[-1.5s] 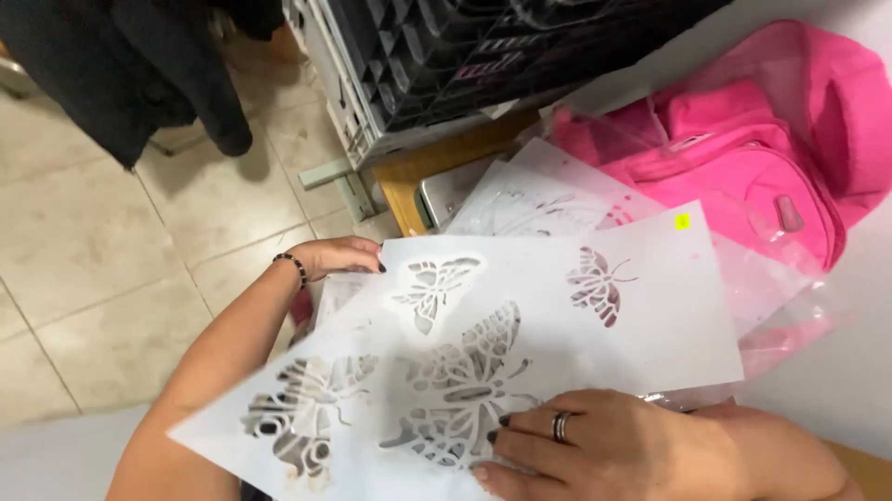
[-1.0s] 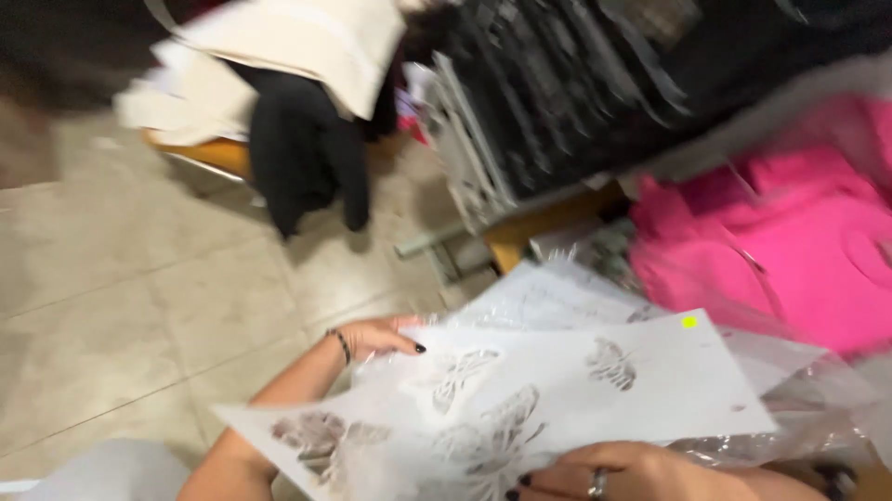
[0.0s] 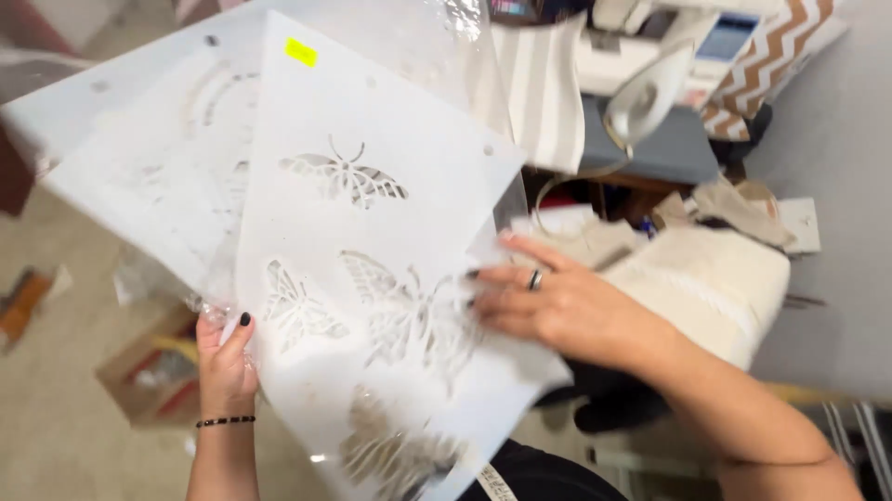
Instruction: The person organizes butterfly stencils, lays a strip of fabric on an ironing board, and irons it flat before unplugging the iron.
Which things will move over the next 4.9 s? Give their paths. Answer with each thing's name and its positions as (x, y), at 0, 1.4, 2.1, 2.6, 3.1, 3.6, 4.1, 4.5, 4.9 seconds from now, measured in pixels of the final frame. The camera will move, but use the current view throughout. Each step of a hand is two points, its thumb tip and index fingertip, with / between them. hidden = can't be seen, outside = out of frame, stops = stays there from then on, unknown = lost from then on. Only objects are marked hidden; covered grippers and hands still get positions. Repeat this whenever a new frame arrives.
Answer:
white butterfly stencil sheet: (383, 271) (517, 81) (420, 74) (410, 57) hidden hidden hidden hidden hidden
clear plastic bag of stencils: (202, 153) (364, 30) outside (393, 57) (400, 57) (396, 70) (399, 49) (390, 55) (390, 63)
left hand: (249, 316)/(226, 290) (328, 57)/(325, 73) outside (417, 104)/(435, 89) (361, 113)/(366, 88) (321, 117)/(298, 116) (302, 64)/(296, 51) (354, 102)/(355, 97) (346, 101)/(338, 103)
right hand: (499, 320)/(477, 319) (538, 128)/(542, 122) (477, 104)/(472, 104) (458, 99)/(465, 101) (509, 100)/(525, 93) (504, 89)/(510, 86) (501, 95)/(503, 96) (518, 78)/(505, 79) (433, 89)/(446, 68)

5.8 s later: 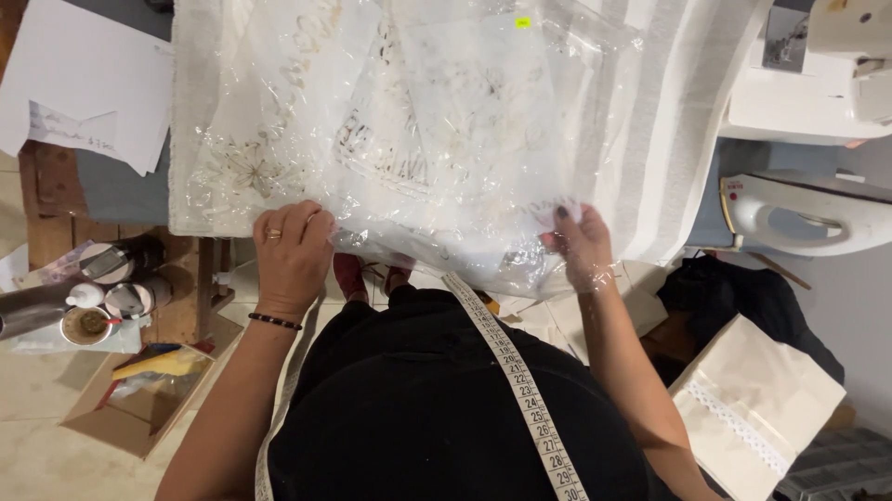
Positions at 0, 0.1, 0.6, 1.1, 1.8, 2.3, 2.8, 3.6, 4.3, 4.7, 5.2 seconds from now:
white magnolia stencil sheet: (481, 125) (483, 128) (501, 129) (497, 158) (512, 146) (524, 154) (445, 144) (450, 144) (659, 147) (471, 145) (465, 154)
left hand: (327, 220)/(325, 219) (329, 219)/(326, 218) (355, 238)/(364, 230) (354, 251)/(340, 247) (317, 200)/(240, 136) (298, 233)/(201, 173) (294, 230)/(218, 173) (299, 227)/(226, 172) (295, 219)/(240, 168) (385, 219)/(378, 221) (383, 226)/(381, 204)
right hand: (556, 205)/(561, 206) (544, 219)/(550, 220) (554, 227)/(554, 215) (563, 244)/(567, 229) (555, 219)/(567, 183) (579, 228)/(577, 243) (527, 248)/(514, 232) (504, 249)/(508, 233) (607, 236)/(640, 256) (398, 244)/(394, 232) (501, 229)/(516, 204)

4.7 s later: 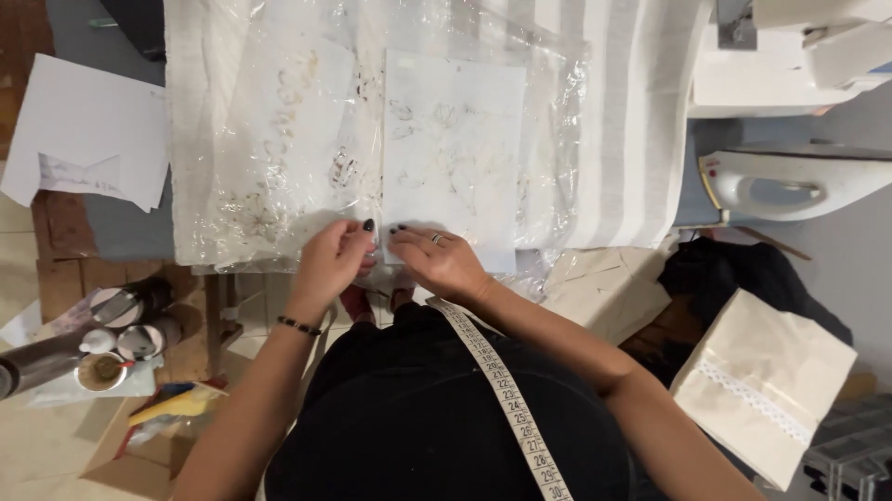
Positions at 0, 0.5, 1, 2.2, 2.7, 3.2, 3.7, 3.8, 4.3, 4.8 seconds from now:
white magnolia stencil sheet: (453, 156) (450, 165) (443, 167) (406, 163) (408, 162) (410, 157) (422, 152) (423, 146) (417, 122) (417, 117)
left hand: (379, 233)/(373, 237) (379, 241)/(374, 221) (363, 250)/(360, 229) (401, 237)/(383, 182) (417, 211)/(391, 145) (406, 198)/(392, 124) (361, 172)/(353, 156) (360, 174)/(353, 154) (346, 183)/(343, 166) (357, 178)/(349, 163)
right hand: (394, 256)/(389, 245) (491, 232)/(502, 206) (483, 234)/(488, 222) (474, 207)/(480, 184) (468, 211)/(477, 184) (464, 216)/(470, 206) (471, 216)/(477, 189) (475, 214)/(481, 187) (493, 208)/(500, 183) (500, 205)/(506, 181)

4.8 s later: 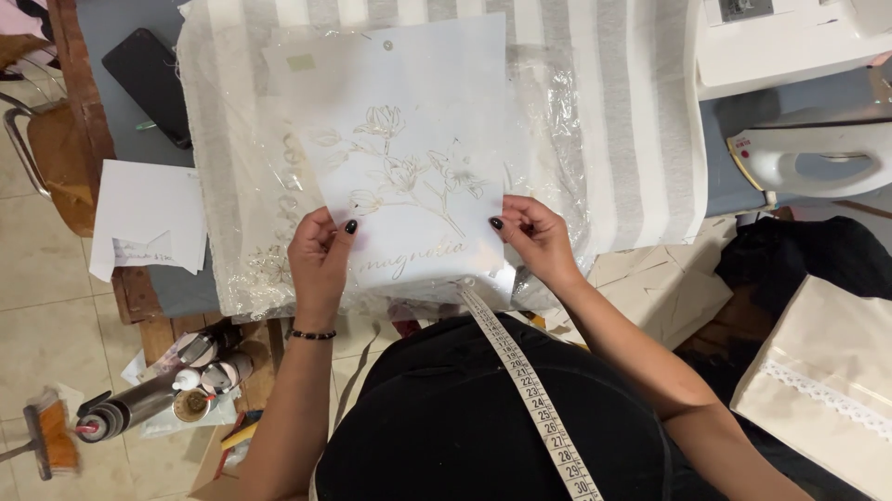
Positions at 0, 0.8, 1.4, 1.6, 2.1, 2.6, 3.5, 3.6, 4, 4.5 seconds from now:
clear plastic bag of stencils: (404, 174) (404, 174) (404, 174) (404, 174) (411, 163) (429, 157) outside outside outside outside
white magnolia stencil sheet: (397, 156) outside outside outside outside stops
left hand: (351, 221)/(343, 208) (148, 113)/(120, 106) outside outside (256, 195)/(229, 164) (344, 199)/(316, 155) outside outside unknown
right hand: (495, 223)/(498, 199) (487, 215)/(485, 190) (488, 223)/(490, 204) (528, 210)/(543, 187) (591, 157)/(593, 159) (617, 154)/(625, 152) unknown

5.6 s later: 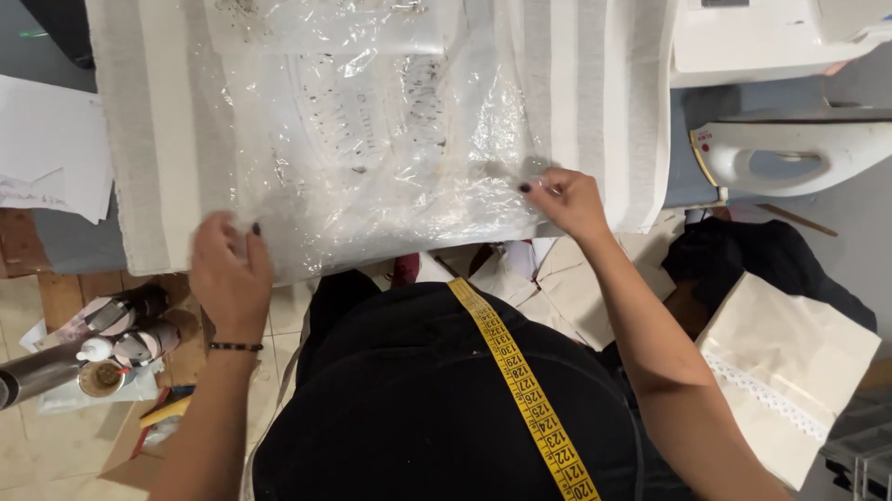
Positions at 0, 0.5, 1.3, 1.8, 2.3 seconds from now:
white butterfly stencil sheet: hidden hidden hidden outside (416, 73)
clear plastic bag of stencils: (376, 118) (373, 107) (377, 104) outside (393, 140)
left hand: (252, 232)/(231, 215) (408, 241)/(407, 192) (297, 265)/(320, 233) (206, 110)/(52, 41) (205, 139)/(235, 95)
right hand: (525, 189)/(536, 196) (427, 241)/(419, 179) (400, 264)/(364, 178) outside (589, 14)/(589, 7)

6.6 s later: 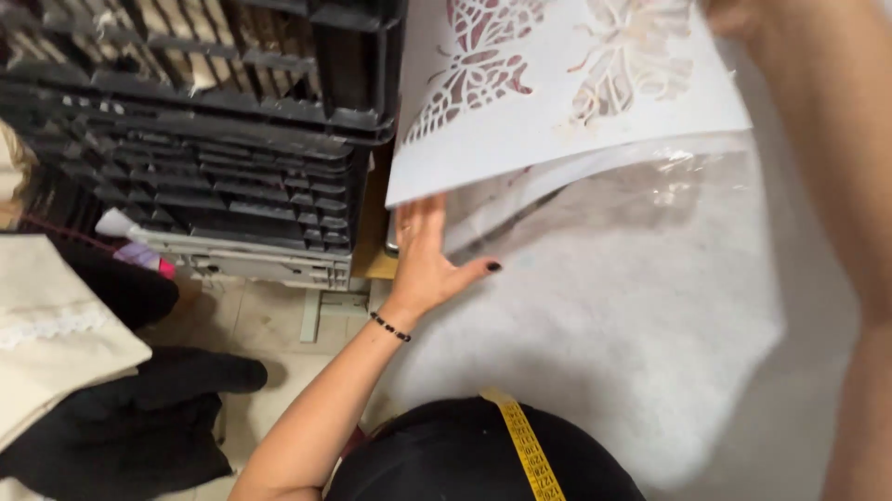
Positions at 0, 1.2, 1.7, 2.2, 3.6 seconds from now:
white butterfly stencil sheet: (544, 70) (398, 166) hidden hidden hidden
clear plastic bag of stencils: (571, 132) (416, 161) (402, 108) (395, 181) hidden
left hand: (501, 270)/(446, 186) (375, 258)/(378, 219) (388, 222)/(375, 207) outside/(379, 455) unknown
right hand: (639, 21)/outside (409, 76)/(401, 43) (479, 55)/(474, 42) (459, 137)/(457, 140) outside

